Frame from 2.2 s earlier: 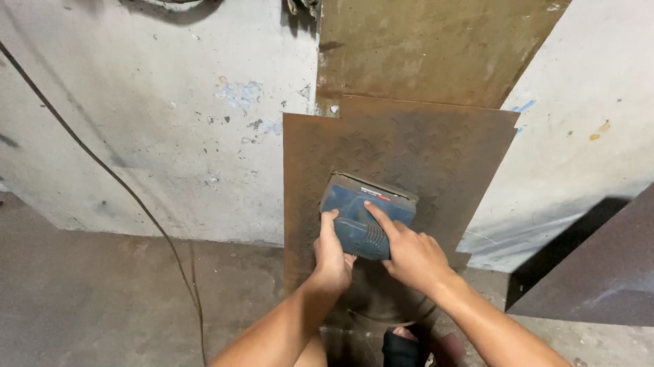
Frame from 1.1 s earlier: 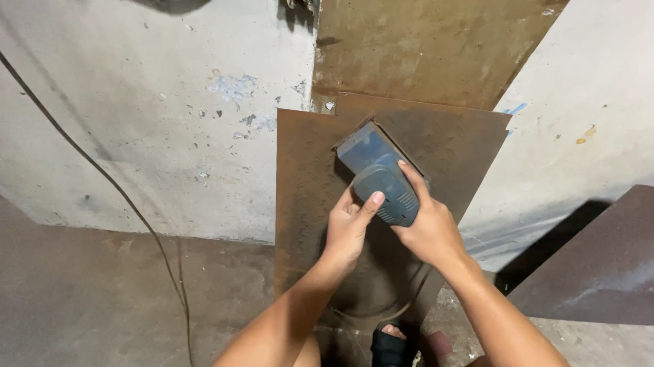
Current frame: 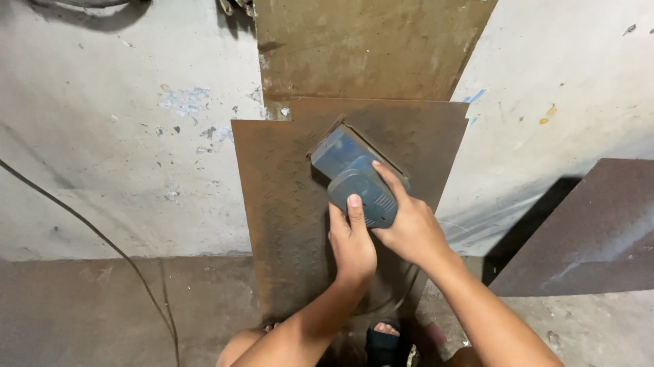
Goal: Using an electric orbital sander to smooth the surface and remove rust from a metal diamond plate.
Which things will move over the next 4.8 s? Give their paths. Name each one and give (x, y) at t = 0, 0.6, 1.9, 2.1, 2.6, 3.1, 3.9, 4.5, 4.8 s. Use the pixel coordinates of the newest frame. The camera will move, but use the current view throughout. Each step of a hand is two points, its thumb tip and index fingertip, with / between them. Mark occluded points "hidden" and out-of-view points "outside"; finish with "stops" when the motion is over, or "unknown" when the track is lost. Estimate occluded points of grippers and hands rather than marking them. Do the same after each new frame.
blue electric orbital sander: (359, 176) (355, 178) (344, 175) (341, 166) (333, 180) (333, 202) (341, 212) (345, 214) (353, 213)
left hand: (351, 199)/(345, 186) (342, 197)/(339, 185) (328, 191)/(319, 180) (327, 182)/(319, 172) (314, 198)/(304, 193) (313, 196)/(318, 208) (325, 209)/(337, 225) (343, 214)/(343, 228) (355, 214)/(352, 226)
right hand: (367, 228)/(372, 160) (370, 230)/(367, 167) (360, 226)/(355, 164) (355, 217)/(353, 153) (349, 230)/(342, 171) (354, 246)/(340, 193) (361, 258)/(348, 202) (366, 262)/(357, 204) (374, 259)/(366, 203)

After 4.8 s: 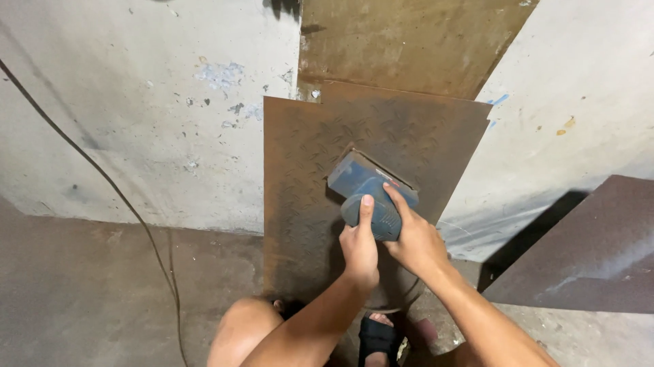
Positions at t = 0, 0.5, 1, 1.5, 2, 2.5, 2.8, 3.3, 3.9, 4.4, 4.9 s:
blue electric orbital sander: (372, 194) (379, 193) (383, 190) (386, 193) (386, 196) (377, 199) (373, 204) (353, 207) (329, 205) stops
left hand: (375, 193)/(368, 208) (385, 195)/(375, 209) (392, 196)/(382, 207) (395, 198)/(382, 208) (393, 200)/(381, 214) (367, 205)/(370, 208) (359, 207)/(368, 220) (338, 211)/(354, 220) (312, 205)/(327, 222) stops
right hand: (387, 240)/(385, 185) (392, 241)/(394, 185) (395, 239)/(401, 184) (396, 240)/(402, 185) (395, 244)/(402, 186) (385, 244)/(388, 191) (390, 251)/(382, 195) (373, 253)/(363, 195) (349, 250)/(338, 194) (346, 251)/(334, 197) (351, 253)/(338, 198)

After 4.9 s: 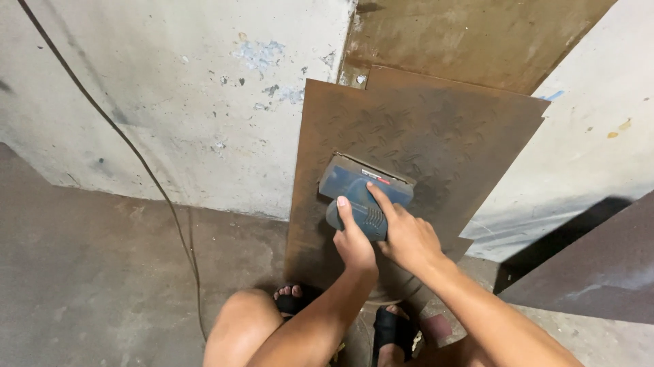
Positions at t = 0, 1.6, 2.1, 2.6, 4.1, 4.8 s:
blue electric orbital sander: (364, 196) (382, 194) (377, 193) (373, 191) (339, 204) (337, 205)
left hand: (345, 194)/(357, 212) (380, 194)/(378, 205) (370, 191)/(369, 203) (365, 191)/(373, 206) (321, 202)/(328, 218) (318, 203)/(329, 219)

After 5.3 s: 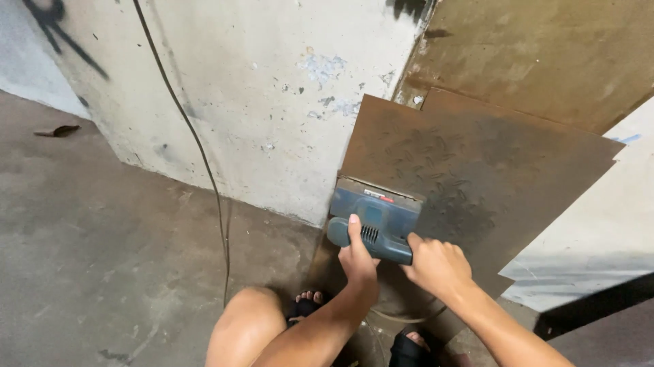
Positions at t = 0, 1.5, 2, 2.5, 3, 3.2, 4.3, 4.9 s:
blue electric orbital sander: (374, 220) (373, 225) (374, 226) (363, 240) (362, 251) (365, 238) (362, 246) (358, 254)
left hand: (354, 213)/(359, 231) (359, 221)/(363, 238) (360, 223)/(364, 239) (344, 242)/(355, 251) (348, 252)/(354, 260) (352, 244)/(355, 248) (342, 257)/(347, 249) (338, 264)/(343, 254)
right hand: (405, 265)/(412, 247) (407, 273)/(410, 251) (408, 273)/(411, 250) (399, 286)/(401, 270) (396, 298)/(396, 283) (394, 291)/(398, 277) (387, 294)/(394, 286) (380, 303)/(390, 289)

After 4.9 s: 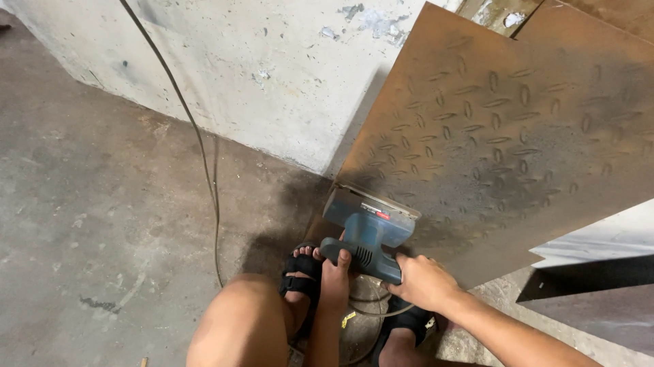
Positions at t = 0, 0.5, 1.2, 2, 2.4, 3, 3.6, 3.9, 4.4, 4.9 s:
blue electric orbital sander: (367, 230) (366, 238) (377, 235) (403, 210) (421, 200) (453, 180) (493, 170) (513, 169) (537, 149) (567, 136)
left hand: (345, 249)/(349, 229) (346, 253)/(347, 236) (361, 252)/(358, 230) (372, 233)/(388, 240) (398, 221)/(395, 213) (429, 204)/(423, 191) (478, 190)/(467, 181) (516, 182)/(499, 170) (534, 164)/(518, 155) (581, 147)/(548, 143)
right hand: (389, 288)/(400, 271) (382, 294)/(400, 282) (400, 293)/(411, 279) (436, 270)/(447, 255) (453, 258)/(470, 248) (491, 241)/(505, 235) (527, 231)/(542, 220) (545, 224)/(561, 215) (576, 208)/(598, 202) (615, 196)/(638, 196)

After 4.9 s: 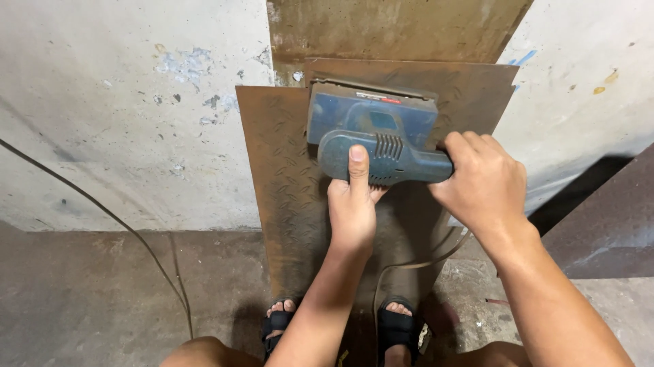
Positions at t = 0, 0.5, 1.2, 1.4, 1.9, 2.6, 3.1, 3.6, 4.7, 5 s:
blue electric orbital sander: (373, 136) (372, 127) (375, 125) (374, 120) (377, 129) (359, 178) (370, 134) (376, 123) stops
left hand: (359, 144)/(368, 144) (352, 135)/(368, 134) (351, 135)/(383, 136) (352, 133)/(384, 132) (355, 140)/(376, 141) (338, 192)/(352, 184) (351, 146)/(363, 146) (354, 134)/(370, 131) (358, 130)/(376, 128) (359, 133)/(377, 131)
right hand: (436, 162)/(447, 157) (444, 147)/(449, 140) (448, 150)/(458, 137) (452, 146)/(457, 132) (447, 157)/(453, 144) (416, 205)/(426, 195) (432, 172)/(445, 157) (442, 159)/(453, 142) (445, 155)/(452, 135) (449, 154)/(453, 136)

